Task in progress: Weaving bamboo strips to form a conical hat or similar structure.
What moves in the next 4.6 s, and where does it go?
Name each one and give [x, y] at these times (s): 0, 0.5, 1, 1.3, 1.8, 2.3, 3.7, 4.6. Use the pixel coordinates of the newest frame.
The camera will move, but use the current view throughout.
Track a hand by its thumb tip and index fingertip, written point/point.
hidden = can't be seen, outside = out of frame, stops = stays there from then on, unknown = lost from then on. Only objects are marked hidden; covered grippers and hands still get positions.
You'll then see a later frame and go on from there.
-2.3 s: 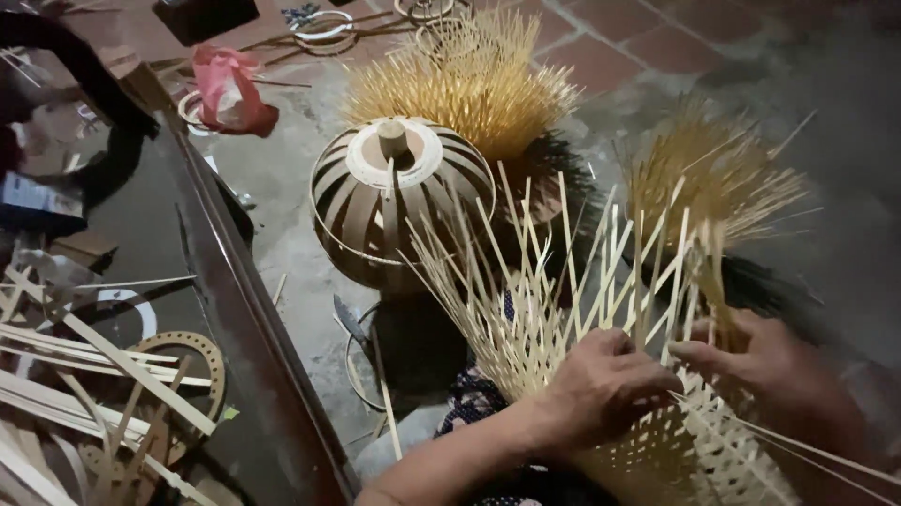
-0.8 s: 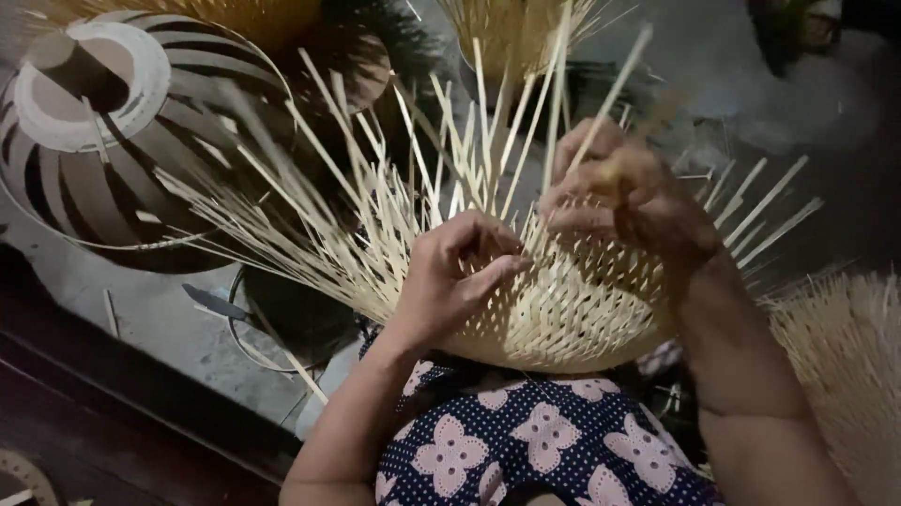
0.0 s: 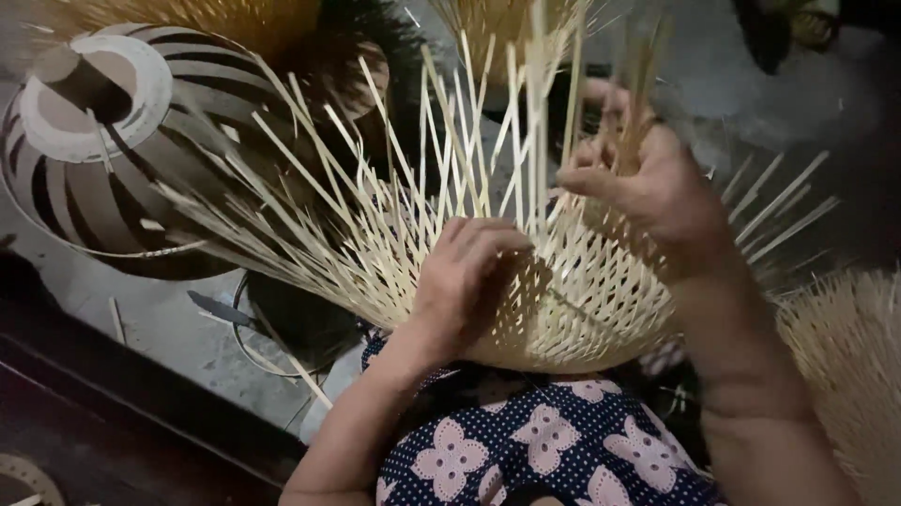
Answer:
left hand: [524, 253]/[527, 240] [515, 259]/[542, 246] [522, 249]/[517, 237] [515, 258]/[523, 239] [496, 255]/[491, 218] [501, 237]/[495, 202] [523, 254]/[514, 253] [528, 236]/[517, 229]
right hand: [548, 179]/[569, 129] [533, 214]/[562, 190] [554, 207]/[557, 184] [549, 194]/[565, 174] [567, 177]/[585, 172] [554, 183]/[576, 186] [550, 185]/[557, 165] [572, 214]/[571, 188]

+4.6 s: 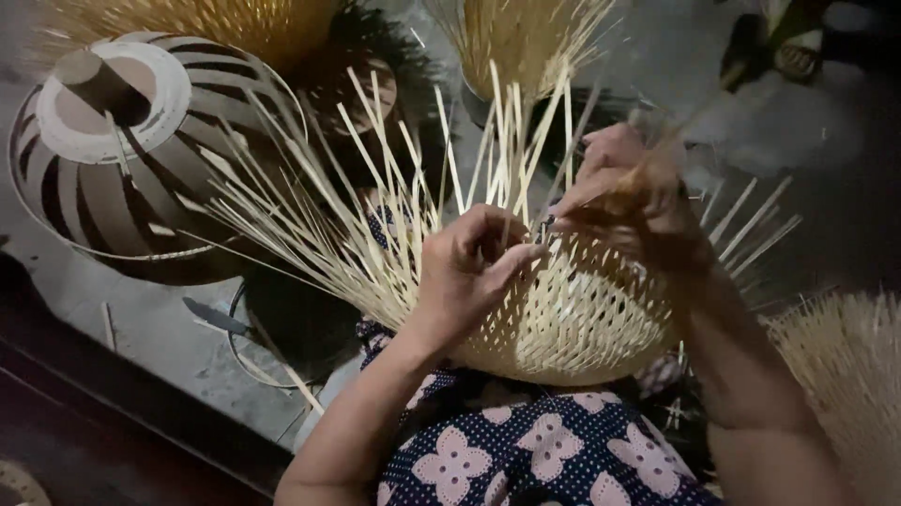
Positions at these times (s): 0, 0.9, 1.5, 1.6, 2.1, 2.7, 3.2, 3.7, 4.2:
left hand: [535, 245]/[525, 239] [538, 260]/[535, 244] [535, 241]/[522, 234] [529, 243]/[523, 231] [490, 250]/[461, 198] [502, 239]/[490, 180] [507, 255]/[509, 177] [492, 271]/[494, 233] [517, 276]/[516, 263]
right hand: [578, 226]/[577, 200] [554, 195]/[579, 171] [545, 206]/[540, 187] [545, 209]/[539, 182] [621, 173]/[600, 189] [579, 195]/[580, 180] [570, 194]/[578, 183] [602, 179]/[582, 179] [562, 214]/[563, 205]

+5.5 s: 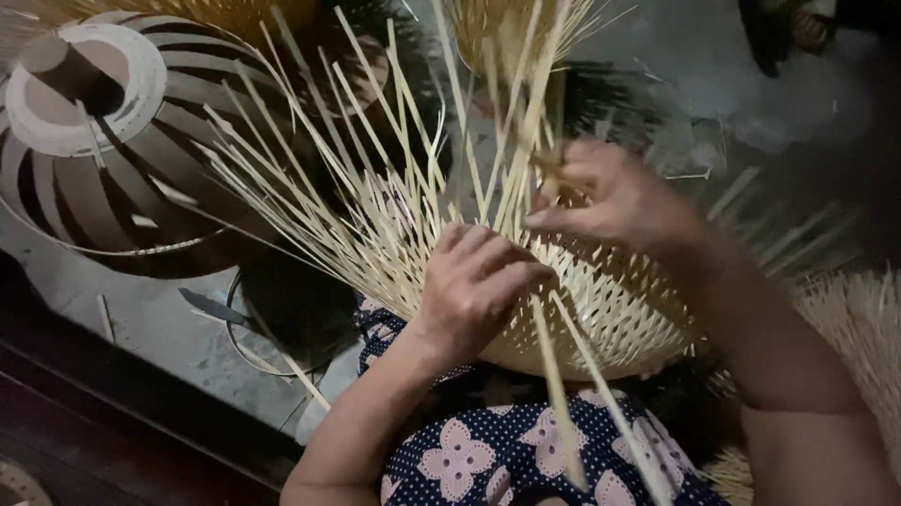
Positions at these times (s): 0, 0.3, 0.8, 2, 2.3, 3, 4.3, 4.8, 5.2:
partly woven bamboo basket: [546, 295] [543, 298] [545, 291] [543, 264] [536, 282] [539, 291] [527, 289] [526, 284] [527, 280]
left hand: [546, 272]/[543, 269] [527, 248]/[522, 248] [519, 256]/[513, 254] [515, 224]/[505, 228] [517, 251]/[515, 243] [521, 260]/[536, 246] [529, 270]/[531, 250] [489, 253]/[482, 202] [502, 235]/[493, 191]
right hand: [540, 234]/[549, 218] [561, 228]/[558, 215] [562, 177]/[599, 166] [601, 136]/[583, 125] [557, 170]/[562, 143] [554, 194]/[559, 150] [545, 188]/[558, 188] stops

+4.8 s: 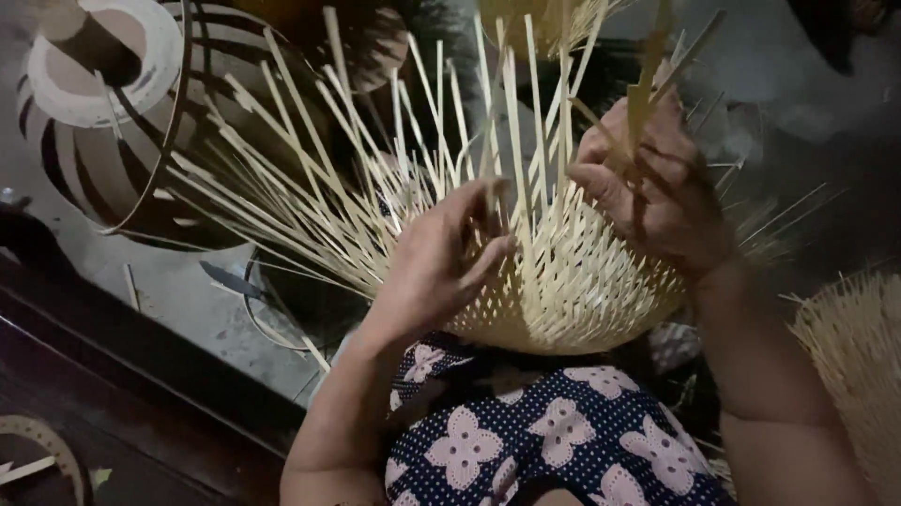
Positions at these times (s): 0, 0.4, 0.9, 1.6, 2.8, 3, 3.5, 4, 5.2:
partly woven bamboo basket: [542, 271] [543, 267] [542, 270] [552, 277] [551, 284] [555, 291] [551, 279] [554, 287] [555, 287]
left hand: [505, 238]/[499, 185] [519, 220]/[511, 174] [513, 229]/[506, 223] [539, 242]/[544, 241] [541, 239]/[537, 230] [543, 244]/[542, 234] [561, 246]/[566, 237] [571, 253]/[577, 242] [553, 242]/[550, 236]
right hand: [574, 167]/[588, 168] [568, 165]/[582, 165] [565, 175]/[575, 169] [570, 191]/[585, 177] [572, 174]/[593, 162] [592, 183]/[604, 171] [593, 204]/[593, 189] [573, 208]/[574, 208] [593, 214]/[608, 208]

